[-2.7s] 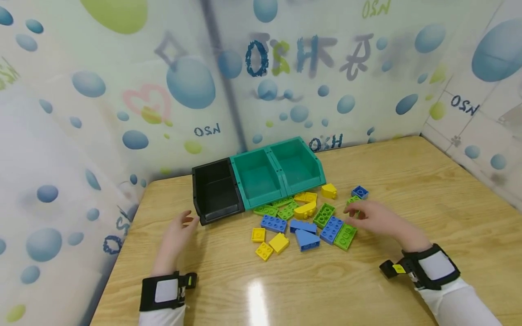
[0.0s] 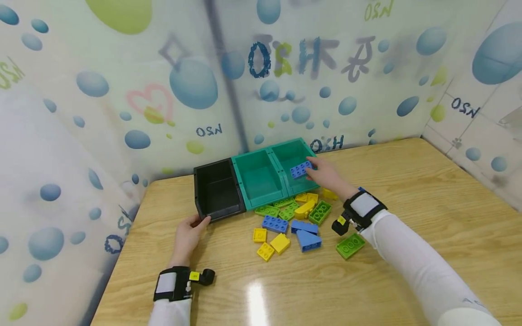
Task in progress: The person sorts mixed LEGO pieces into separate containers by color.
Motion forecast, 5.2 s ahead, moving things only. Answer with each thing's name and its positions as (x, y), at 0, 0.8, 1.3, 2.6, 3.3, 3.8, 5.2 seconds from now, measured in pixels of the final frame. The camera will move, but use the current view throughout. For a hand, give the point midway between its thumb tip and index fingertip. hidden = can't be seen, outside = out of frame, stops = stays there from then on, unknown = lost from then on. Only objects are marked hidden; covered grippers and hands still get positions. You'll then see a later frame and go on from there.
blue 2x4 LEGO brick: (301, 169) (295, 177) stops
flat green 2x4 LEGO piece: (351, 246) (351, 246) (351, 246) (351, 246) (347, 246) (344, 243) (333, 210)
right hand: (303, 164) (296, 168) (295, 180) (313, 209) (340, 252) (335, 246) (324, 206)

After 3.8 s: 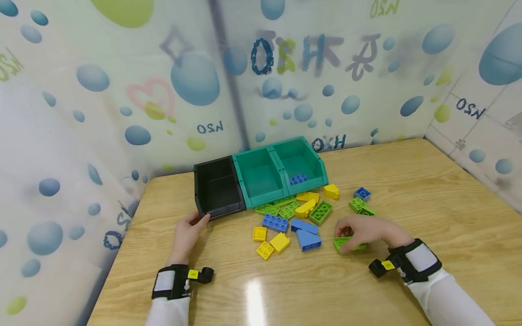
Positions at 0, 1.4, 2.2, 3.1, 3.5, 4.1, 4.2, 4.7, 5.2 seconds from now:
flat green 2x4 LEGO piece: (346, 244) (335, 210) (264, 180) (258, 195) (260, 194) stops
right hand: (336, 247) (326, 206) (260, 176) (256, 192) (247, 194) (255, 184) (261, 185) (290, 209) (310, 220)

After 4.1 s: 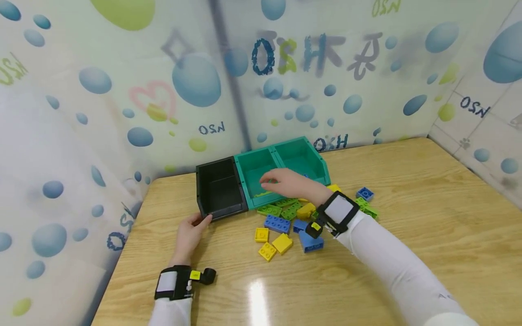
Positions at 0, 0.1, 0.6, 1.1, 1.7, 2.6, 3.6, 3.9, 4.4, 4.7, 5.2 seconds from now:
green 2x4 LEGO brick: (321, 213) (321, 213) (321, 213) (321, 213) (321, 213) (335, 216) (329, 206) (313, 187) (269, 169) (265, 181) (262, 189)
right hand: (257, 185) (263, 186) (292, 210) (312, 221) (324, 220) (326, 224) (326, 204) (311, 187) (263, 168) (260, 178) (257, 184)

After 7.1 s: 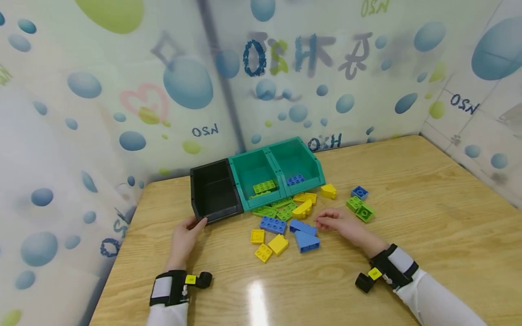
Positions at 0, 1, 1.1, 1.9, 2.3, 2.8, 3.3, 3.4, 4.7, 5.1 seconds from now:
blue flared LEGO brick: (303, 228) (304, 225) (304, 225) (313, 216) (317, 175) (297, 169) (293, 172) (294, 172) (289, 171) (289, 171)
right hand: (312, 220) (307, 230) (308, 230) (312, 212) (316, 177) (296, 173) (293, 177) (292, 176) (301, 227) (297, 241)

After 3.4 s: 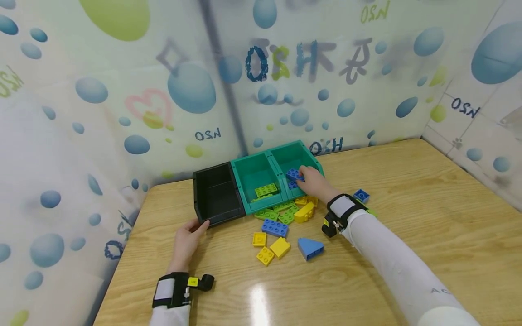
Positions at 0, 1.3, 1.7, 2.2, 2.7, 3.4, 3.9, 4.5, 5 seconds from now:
blue sloped LEGO brick: (311, 248) (311, 248) (309, 247) (310, 248) (310, 245) (311, 228) (314, 189) (301, 164) (303, 169)
right hand: (294, 179) (303, 230) (299, 244) (296, 246) (298, 249) (303, 227) (304, 185) (295, 167) (294, 176)

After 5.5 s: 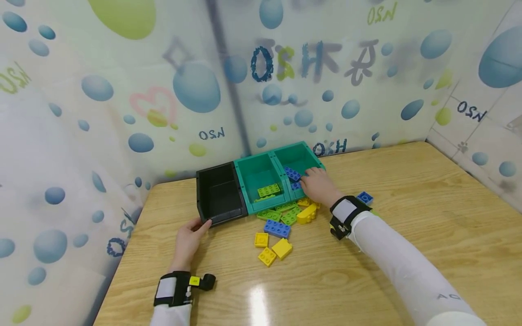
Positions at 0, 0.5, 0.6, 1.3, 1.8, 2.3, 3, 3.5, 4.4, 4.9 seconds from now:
yellow curved LEGO brick: (308, 213) (308, 213) (308, 213) (308, 213) (308, 213) (307, 215) (308, 220) (307, 219) (227, 205) (217, 210)
right hand: (297, 180) (298, 176) (300, 179) (311, 206) (313, 207) (311, 214) (310, 220) (309, 218) (226, 202) (217, 211)

